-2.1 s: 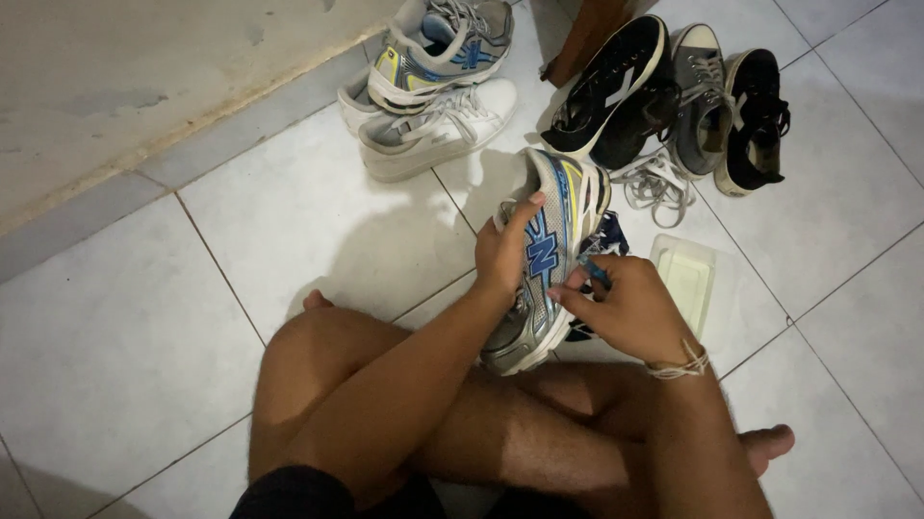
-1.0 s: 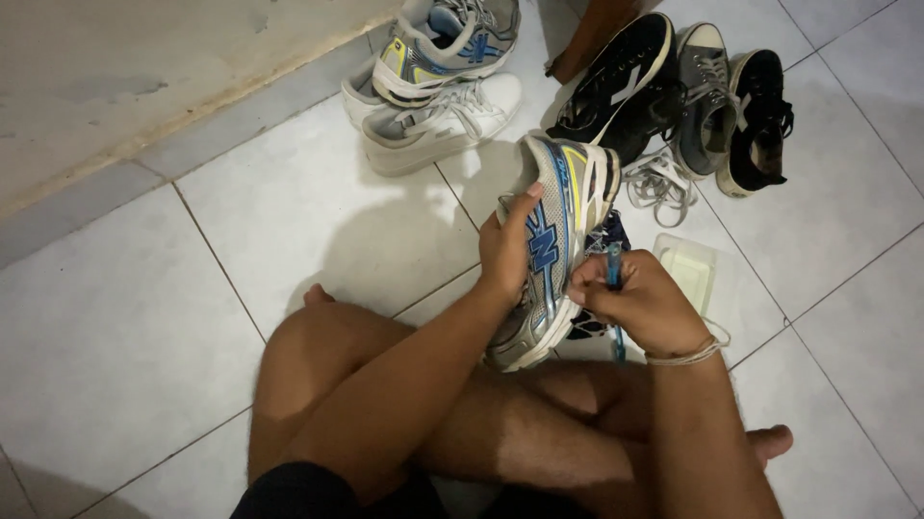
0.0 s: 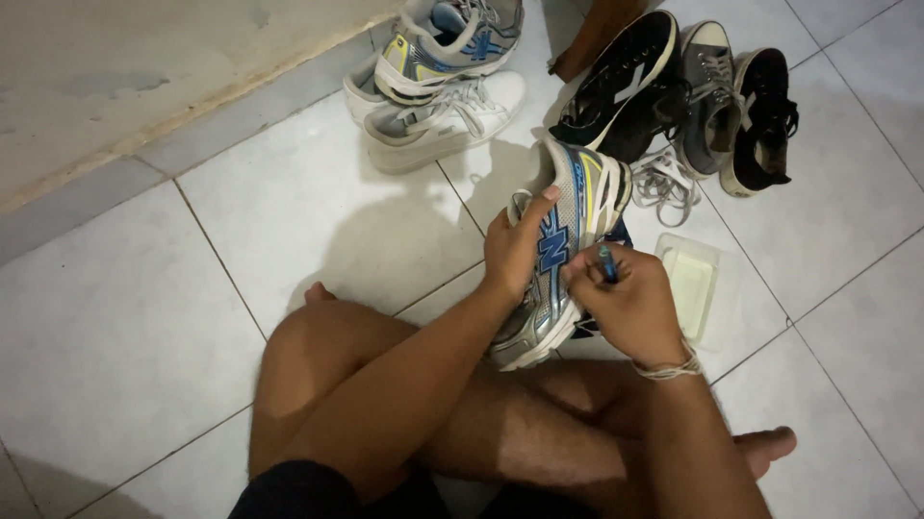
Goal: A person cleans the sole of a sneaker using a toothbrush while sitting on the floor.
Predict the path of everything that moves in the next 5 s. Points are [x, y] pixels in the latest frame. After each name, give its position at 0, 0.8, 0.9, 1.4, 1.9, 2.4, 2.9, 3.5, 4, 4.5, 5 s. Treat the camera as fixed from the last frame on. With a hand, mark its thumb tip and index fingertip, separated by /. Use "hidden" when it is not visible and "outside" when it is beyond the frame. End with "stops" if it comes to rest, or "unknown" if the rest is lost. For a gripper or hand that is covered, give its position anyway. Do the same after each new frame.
grey and blue running sneaker: [563, 251] [566, 260] [565, 255] [572, 273] [567, 279] stops
blue toothbrush: [608, 268] [771, 256] [776, 247] [666, 236] [698, 227] [668, 247] [674, 251] [683, 236] [686, 237] [664, 250] [664, 241]
left hand: [567, 192]/[545, 205] [552, 203]/[558, 222] [548, 199]/[556, 217] [570, 214]/[570, 221] [572, 216]/[567, 231] [576, 218]/[567, 231] [573, 219]/[567, 233] [561, 217]/[564, 233] [566, 220]/[567, 234] [575, 224]/[568, 237] [563, 212]/[556, 224]
right hand: [570, 282]/[572, 279] [863, 235]/[811, 233] [874, 236]/[833, 237] [725, 214]/[705, 223] [750, 212]/[732, 218] [724, 213]/[708, 227] [739, 209]/[731, 227] [755, 210]/[739, 224] [755, 210]/[744, 221] [725, 211]/[716, 225] [707, 217]/[700, 229]

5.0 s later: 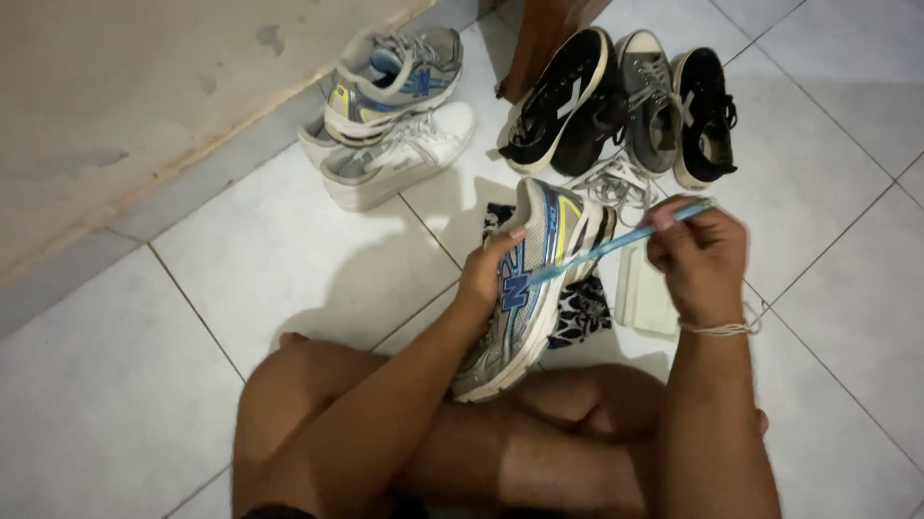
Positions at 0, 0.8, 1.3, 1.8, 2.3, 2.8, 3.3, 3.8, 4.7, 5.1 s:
grey and blue running sneaker: [533, 291] [505, 273] [495, 264] [493, 264] [496, 266] [494, 268] [497, 266] [500, 266] [509, 270] [500, 269]
blue toothbrush: [618, 242] [598, 237] [603, 223] [578, 279] [600, 246] [587, 246] [575, 268] [599, 223] [593, 229] [587, 256]
left hand: [522, 225]/[522, 236] [470, 216]/[488, 220] [457, 209]/[476, 211] [455, 208]/[474, 210] [455, 211]/[475, 212] [453, 209]/[472, 209] [457, 212]/[475, 214] [458, 211]/[478, 215] [467, 205]/[474, 202] [453, 212]/[471, 213]
right hand: [654, 214]/[650, 226] [630, 206]/[637, 221] [636, 201]/[636, 227] [606, 269]/[602, 263] [626, 232]/[610, 238] [623, 249]/[612, 242] [621, 252]/[610, 244] [629, 246]/[620, 234] [626, 254]/[613, 245] [625, 264]/[614, 249]

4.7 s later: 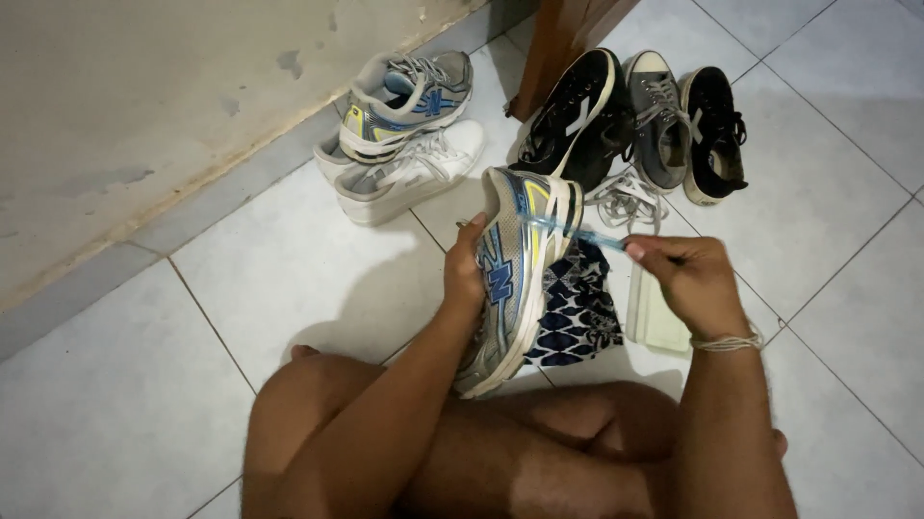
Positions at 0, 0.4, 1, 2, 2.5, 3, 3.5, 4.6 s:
blue toothbrush: [599, 239] [594, 267] [613, 231] [624, 231] [607, 241] [592, 248] [595, 252] [586, 260]
left hand: [474, 218]/[482, 215] [461, 225]/[479, 226] [476, 227]/[499, 223] [476, 229]/[494, 222] [477, 226]/[500, 227] [473, 224]/[480, 221] [480, 225]/[487, 222] [452, 228]/[467, 223]
right hand: [632, 264]/[620, 255] [632, 273]/[621, 259] [649, 256]/[644, 242] [656, 258]/[650, 246] [636, 260]/[631, 249] [620, 271]/[604, 260] [633, 277]/[621, 269] [610, 263]/[609, 251]

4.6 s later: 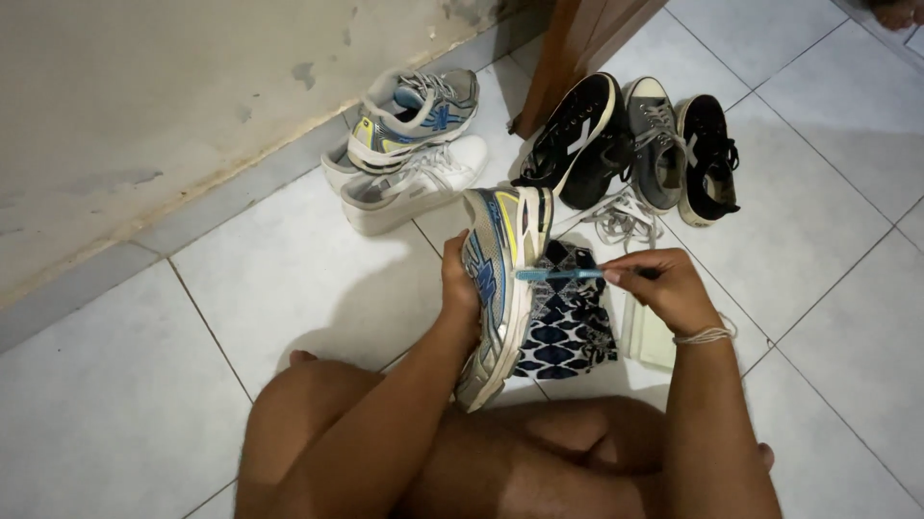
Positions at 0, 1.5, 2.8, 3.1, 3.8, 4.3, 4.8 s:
grey and blue running sneaker: [502, 293] [533, 308] [545, 319] [546, 319] [541, 321] [534, 313] [533, 307]
blue toothbrush: [586, 274] [633, 268] [656, 248] [670, 239] [619, 263] [621, 262] [609, 283]
left hand: [456, 239]/[470, 235] [505, 246]/[519, 252] [530, 260]/[542, 268] [519, 263]/[542, 272] [534, 272]/[537, 269] [510, 260]/[519, 274] [509, 248]/[519, 268]
right hand: [609, 278]/[609, 266] [673, 242]/[682, 212] [693, 226]/[711, 211] [703, 231]/[728, 217] [668, 230]/[687, 219] [662, 240]/[675, 226] [652, 246]/[665, 232]

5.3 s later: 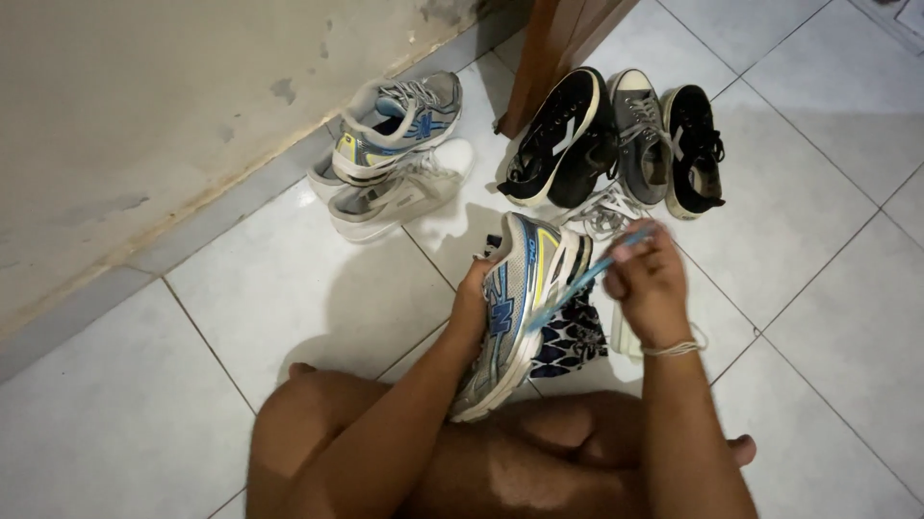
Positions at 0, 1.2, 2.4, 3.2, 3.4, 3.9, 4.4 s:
blue toothbrush: [591, 275] [608, 264] [616, 253] [606, 256] [581, 285] [573, 274] [590, 262]
left hand: [507, 275]/[513, 280] [484, 259]/[488, 278] [511, 268]/[511, 290] [489, 260]/[494, 280] [495, 268]/[497, 279] [493, 267]/[490, 279] [498, 278]/[500, 281]
right hand: [624, 243]/[637, 227] [646, 239]/[660, 221] [652, 236]/[666, 224] [639, 237]/[649, 225] [616, 256]/[628, 240] [619, 241]/[628, 229] [628, 241]/[636, 229]

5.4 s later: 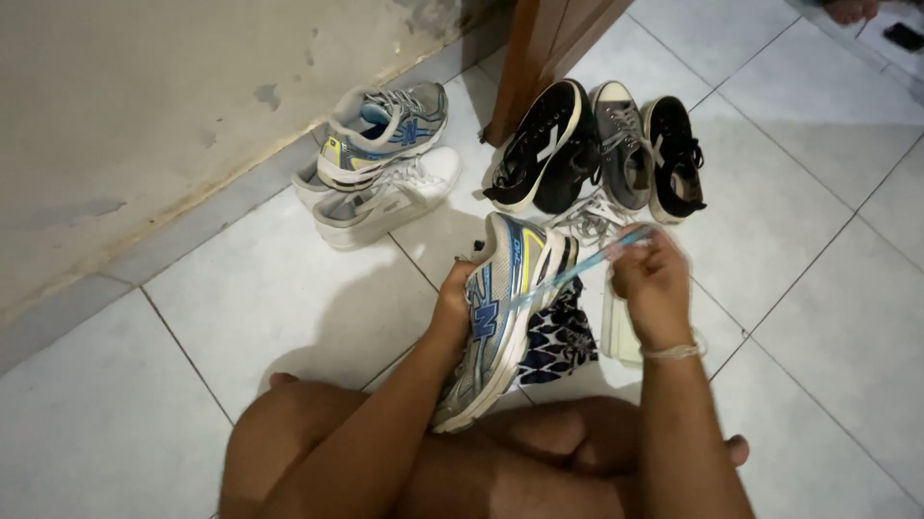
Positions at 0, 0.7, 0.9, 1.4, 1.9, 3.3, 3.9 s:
blue toothbrush: [579, 270] [597, 253] [567, 283] [569, 271] [582, 268] [601, 260] [580, 279]
right hand: [611, 252]/[620, 238] [627, 241]/[634, 231] [600, 262]/[610, 249] [616, 246]/[624, 237] [615, 246]/[622, 236] [638, 240]/[651, 228] [625, 242]/[640, 227]

